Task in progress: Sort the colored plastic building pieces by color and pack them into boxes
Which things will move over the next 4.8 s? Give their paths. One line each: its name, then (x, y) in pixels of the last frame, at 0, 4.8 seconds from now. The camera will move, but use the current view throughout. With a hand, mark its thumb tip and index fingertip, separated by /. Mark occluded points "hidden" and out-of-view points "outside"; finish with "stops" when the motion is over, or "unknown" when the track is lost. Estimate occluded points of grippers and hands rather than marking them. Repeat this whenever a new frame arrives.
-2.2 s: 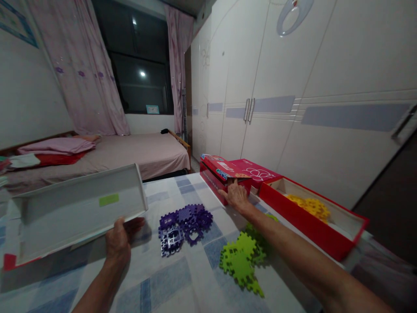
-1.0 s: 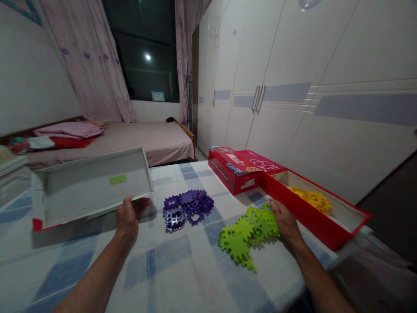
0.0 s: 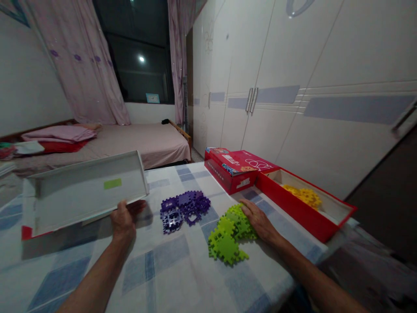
right hand: (245, 206)/(239, 202) (280, 233)/(274, 228)

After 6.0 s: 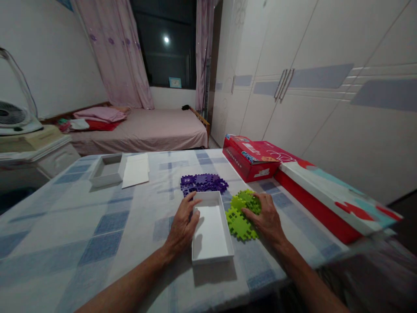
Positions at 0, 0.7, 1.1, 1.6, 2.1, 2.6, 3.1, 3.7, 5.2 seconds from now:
bunch of green building pieces: (245, 209) (213, 204) (209, 218) (210, 221) (211, 222) (209, 226) (208, 224) (210, 229) (207, 226)
left hand: (198, 211)/(202, 202) (192, 209)/(198, 196) (200, 213)/(207, 206) (201, 231)/(212, 226) (203, 219)/(212, 219) (201, 225)/(206, 231) (198, 225)/(201, 237) (201, 219)/(208, 216) (189, 203)/(199, 203)
right hand: (245, 207)/(251, 196) (214, 208)/(218, 193) (216, 209)/(215, 196) (221, 220)/(214, 215) (220, 229)/(216, 230) (216, 223)/(210, 215) (213, 242)/(208, 233) (227, 232)/(226, 234) (228, 230)/(223, 206)

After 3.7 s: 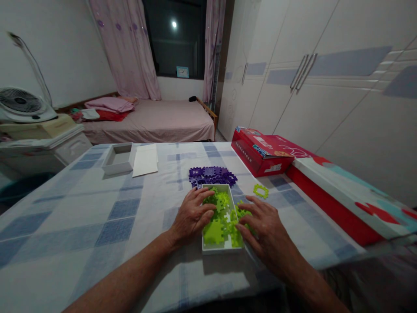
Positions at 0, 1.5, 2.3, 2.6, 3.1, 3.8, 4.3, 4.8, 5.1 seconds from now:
green square building piece: hidden (241, 213) (216, 231) (216, 231) (216, 231) (216, 231) hidden hidden hidden
green open-frame building piece: hidden hidden (241, 209) (242, 197) (221, 205) hidden hidden hidden hidden
green toothed building piece: hidden hidden hidden hidden (257, 221) (260, 225) (228, 221) hidden hidden
green square building piece: hidden hidden hidden (242, 217) (242, 217) (242, 217) (243, 217) (244, 217) (250, 210)
left hand: (210, 211)/(217, 208) (198, 195)/(208, 195) (202, 199)/(212, 202) (201, 199)/(212, 200) (208, 208)/(218, 207) (205, 207)/(216, 204) (203, 203)/(214, 201) (213, 221)/(216, 222) (214, 220)/(214, 223)
right hand: (237, 226)/(236, 227) (238, 223)/(234, 199) (241, 214)/(238, 202) (241, 205)/(239, 191) (251, 220)/(248, 206) (259, 229)/(255, 217) (231, 231)/(222, 212) (241, 222)/(234, 209) (246, 216)/(244, 201)

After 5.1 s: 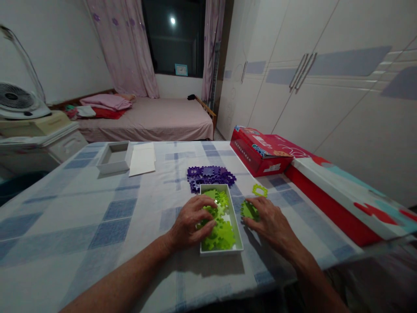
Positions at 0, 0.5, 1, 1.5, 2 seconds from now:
green square building piece: (250, 210) (226, 221) hidden hidden hidden
green open-frame building piece: (260, 190) (260, 190) (260, 190) (256, 189) (222, 206)
left hand: (212, 220)/(213, 224) (212, 223)/(209, 228) (214, 218)/(214, 219) (208, 211)/(209, 213) (213, 217)/(217, 209)
right hand: (245, 216)/(243, 201) (223, 227)/(218, 213) (252, 196)/(250, 190) (252, 192)/(254, 184) (233, 215)/(226, 205)

